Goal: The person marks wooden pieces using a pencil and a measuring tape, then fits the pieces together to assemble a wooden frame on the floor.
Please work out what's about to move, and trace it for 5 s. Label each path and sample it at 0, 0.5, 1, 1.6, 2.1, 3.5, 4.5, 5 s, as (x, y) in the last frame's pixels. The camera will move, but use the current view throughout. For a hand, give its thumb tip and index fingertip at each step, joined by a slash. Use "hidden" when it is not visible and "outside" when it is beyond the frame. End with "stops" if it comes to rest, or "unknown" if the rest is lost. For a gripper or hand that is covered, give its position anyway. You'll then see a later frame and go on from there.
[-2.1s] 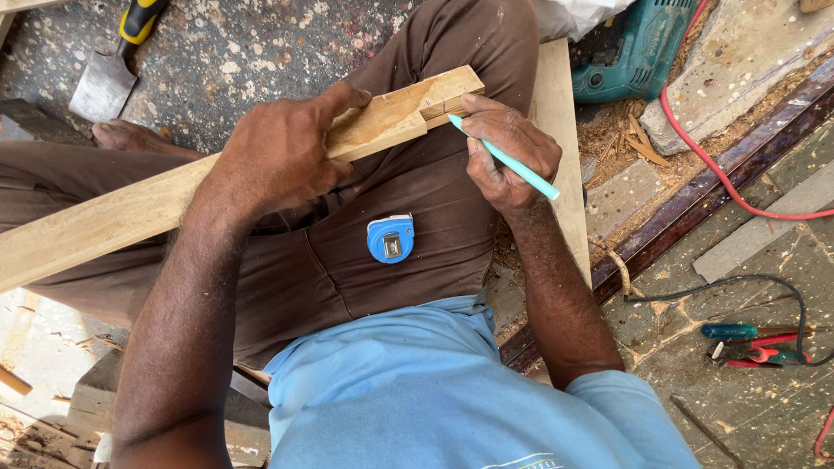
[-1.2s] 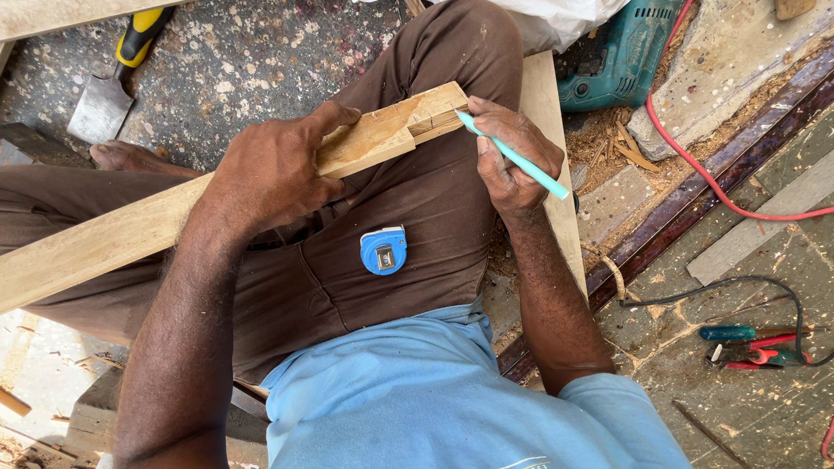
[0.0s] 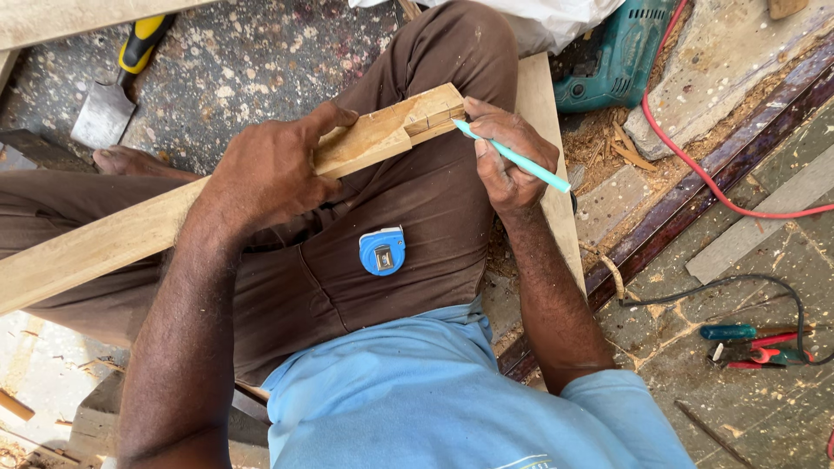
turquoise marking pencil: (512, 156) (509, 154) (528, 151) (372, 166) (376, 146) outside outside outside
long notched plank with brown stain: (185, 214) (177, 222) (152, 241) outside outside outside outside outside
short plank with squiggly mark: (78, 16) (78, 16) (78, 16) (78, 16) (78, 16) outside (177, 10) (181, 7)
left hand: (339, 190)/(344, 123) (346, 196)/(343, 122) (322, 183)/(348, 121) (325, 230)/(277, 155) (209, 246)/(175, 189) outside outside outside
right hand: (480, 145)/(479, 126) (478, 139)/(477, 123) (509, 132)/(501, 112) (349, 167)/(332, 128) (352, 141)/(335, 109) outside (228, 21)/outside (225, 14)/outside

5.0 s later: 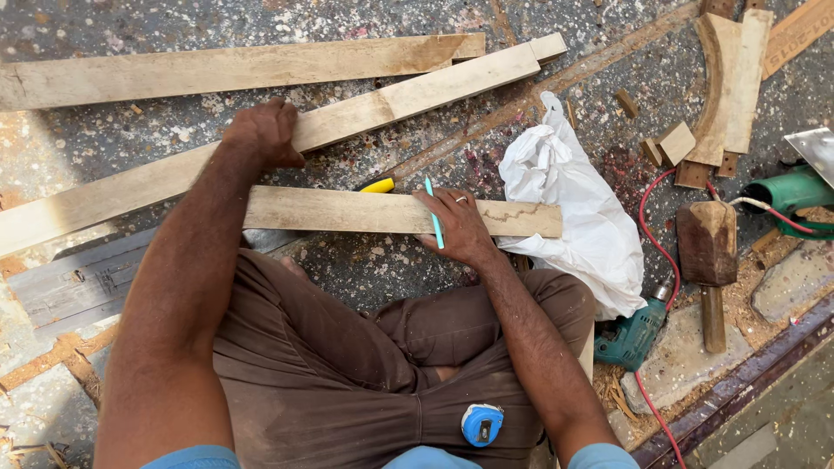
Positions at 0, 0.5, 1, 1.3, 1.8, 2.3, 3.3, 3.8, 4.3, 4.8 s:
turquoise marking pencil: (434, 212) (545, 293) (711, 405) (686, 406) (669, 419) (663, 397) (603, 385) (554, 463) (684, 426) (674, 436)
long pale notched plank: (208, 162) (382, 214) outside outside outside outside outside hidden outside (420, 468)
short plank with squiggly mark: (384, 214) (404, 222) stops
left hand: (306, 167)/(288, 108) (274, 209)/(281, 142) (303, 393)/(344, 329) (327, 405)/(360, 337) (569, 398)/(604, 357) (560, 365)/(579, 338) (371, 409)/(372, 351) (413, 450)/outside unknown
right hand: (422, 238)/(418, 190) (519, 284)/(533, 261) (693, 384)/(727, 372) (666, 391)/(689, 375) (654, 401)/(676, 390) (648, 383)/(665, 369) (554, 384)/(593, 380) (518, 439)/(546, 434) (711, 428)/(688, 398) (678, 407)/(684, 390)

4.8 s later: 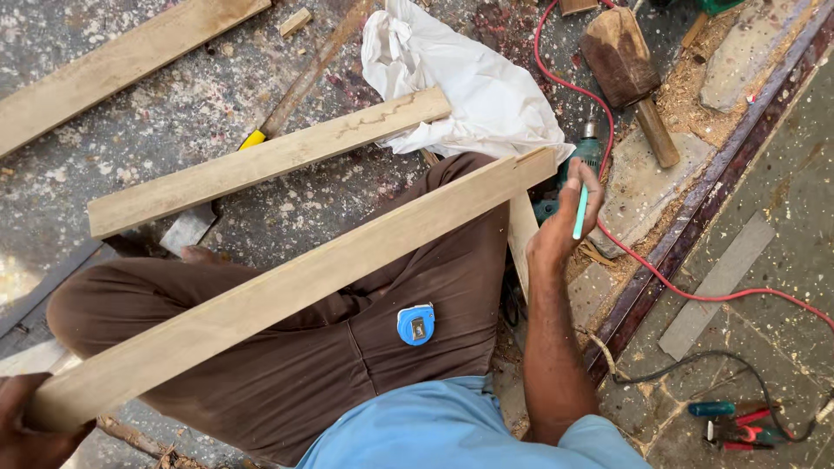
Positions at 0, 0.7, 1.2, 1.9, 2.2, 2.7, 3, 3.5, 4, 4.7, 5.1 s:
turquoise marking pencil: (581, 208) (558, 194) (554, 287) (493, 136) (478, 152) (450, 183) (445, 173) (489, 312) (486, 301) (504, 213) (528, 169)
long pale notched plank: (274, 297) (248, 307) (262, 299) (209, 302) (206, 310) stops
short plain wooden plank: (523, 248) (523, 248) (542, 269) (466, 146) (384, 147) (378, 125) (367, 122) (386, 147) (382, 141) (430, 93) (479, 61)
left hand: (100, 405)/(62, 383) (432, 258)/(409, 197) (453, 244)/(442, 187) (468, 224)/(461, 189) (398, 164)/(385, 136) (388, 150)/(372, 129) (386, 155)/(374, 134) (388, 154)/(377, 137) (389, 156)/(377, 137) (442, 107)/(415, 64) (484, 52)/(468, 8)
right hand: (570, 179)/(575, 163) (533, 184)/(548, 160) (522, 295)/(565, 262) (434, 158)/(485, 85) (429, 154)/(445, 104) (418, 198)/(416, 160) (424, 168)/(424, 137) (460, 293)/(460, 277) (456, 286)/(452, 277) (472, 210)/(483, 179) (508, 154)/(511, 129)

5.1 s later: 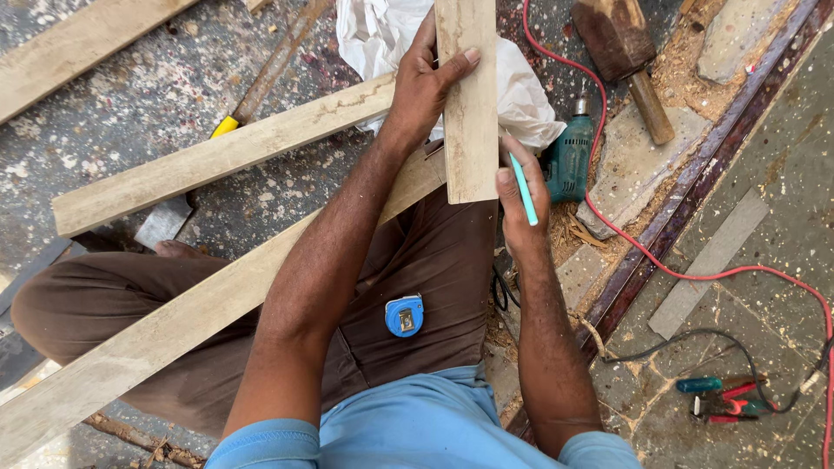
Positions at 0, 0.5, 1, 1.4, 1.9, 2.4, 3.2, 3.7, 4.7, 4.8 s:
turquoise marking pencil: (523, 186) (497, 184) (529, 207) (521, 202) (519, 206) (515, 214) (526, 217) (547, 220) (511, 227) (511, 227)
long pale notched plank: (202, 310) (209, 326) (225, 317) (231, 320) (234, 322) (244, 309) (264, 301) (284, 279) stops
short plain wooden plank: (468, 65) (446, 67) (456, 94) (452, 105) (450, 112) (449, 112) (458, 120) (453, 124) (454, 133) (454, 134)
left hand: (473, 56)/(455, 4) (426, 34)/(420, 16) (452, 63)/(442, 40) (448, 78)/(435, 58) (443, 81)/(429, 65) (445, 85)/(424, 69) (455, 95)/(431, 74) (451, 99)/(432, 90) (445, 103)/(434, 99) (445, 103)/(434, 100)
right hand: (500, 172)/(504, 140) (468, 178)/(479, 146) (501, 200)/(512, 177) (495, 191)/(501, 176) (496, 191)/(501, 179) (495, 197)/(501, 185) (510, 201)/(511, 191) (531, 205)/(523, 191) (486, 221)/(482, 210) (486, 222)/(483, 210)

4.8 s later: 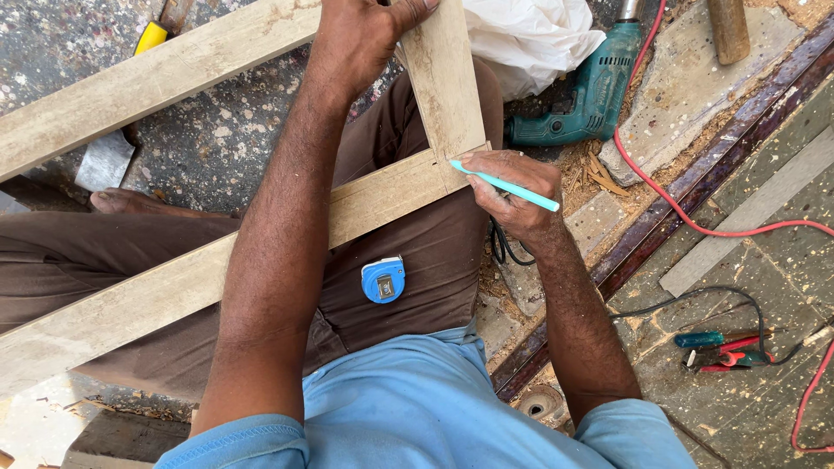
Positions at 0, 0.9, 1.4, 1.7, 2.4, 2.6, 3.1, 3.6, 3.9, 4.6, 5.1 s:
turquoise marking pencil: (504, 185) (506, 185) (503, 186) (551, 177) (539, 172) (540, 171) (541, 177) (514, 187) (567, 422) (451, 216) (502, 194)
blue tape measure: (383, 280) (383, 280) (383, 280) (383, 280) (383, 280) (383, 280) (383, 280) (383, 280) (383, 280) (383, 280) (400, 293)
long pale notched plank: (195, 280) (195, 280) (195, 280) (195, 280) (195, 280) (195, 280) (195, 280) (195, 280) (195, 280) (193, 284) (178, 293)
short plain wooden plank: (439, 50) (438, 49) (437, 51) (432, 46) (436, 43) (435, 42) (429, 38) (379, 20) (386, 37) (372, 61) (372, 61)
left hand: (424, 4)/outside (424, 3)/outside (424, 3)/outside (423, 6)/outside (424, 4)/outside (425, 4)/outside outside outside outside (438, 155)/(424, 137) (417, 309)/(431, 263)
right hand: (474, 176)/(469, 162) (474, 177)/(471, 162) (476, 176)/(472, 161) (521, 163)/(517, 153) (509, 155)/(506, 147) (510, 155)/(509, 146) (513, 157)/(507, 147) (496, 167)/(496, 151) (526, 376)/(546, 354) (435, 207)/(435, 184) (473, 181)/(471, 162)

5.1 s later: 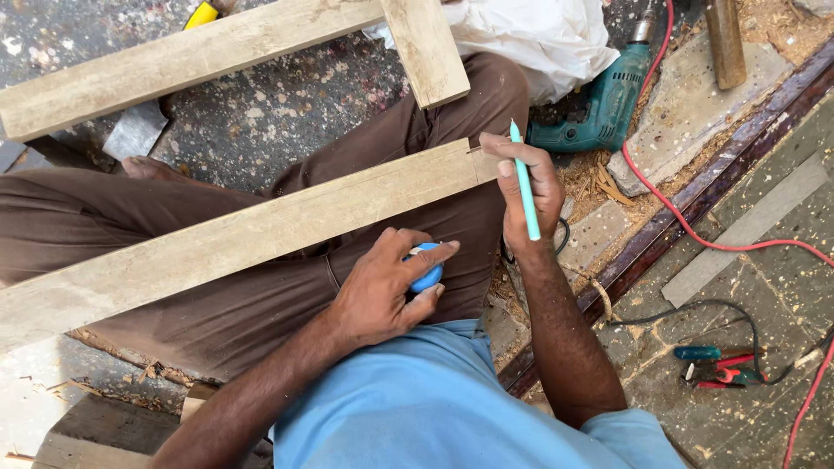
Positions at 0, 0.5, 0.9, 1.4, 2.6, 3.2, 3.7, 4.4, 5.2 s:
turquoise marking pencil: (525, 180) (513, 177) (725, 148) (537, 170) (547, 155) (549, 154) (548, 153) (574, 183) (537, 174)
blue tape measure: (422, 267) (458, 174) (427, 147) (427, 173) (421, 165) stops
long pale notched plank: (215, 244) (227, 240) (227, 240) (235, 243) (246, 228) stops
left hand: (437, 285)/(453, 241) (494, 202)/(469, 119) (450, 157)/(454, 132) (444, 148)/(443, 142) (428, 163)/(423, 158) (424, 170)/(424, 174) stops
right hand: (498, 166)/(497, 148) (482, 186)/(482, 151) (665, 127)/(699, 112) (504, 155)/(524, 129) (532, 133)/(530, 135) (538, 131)/(530, 139) (536, 131)/(529, 136) (558, 162)/(551, 144) (507, 159)/(506, 143)

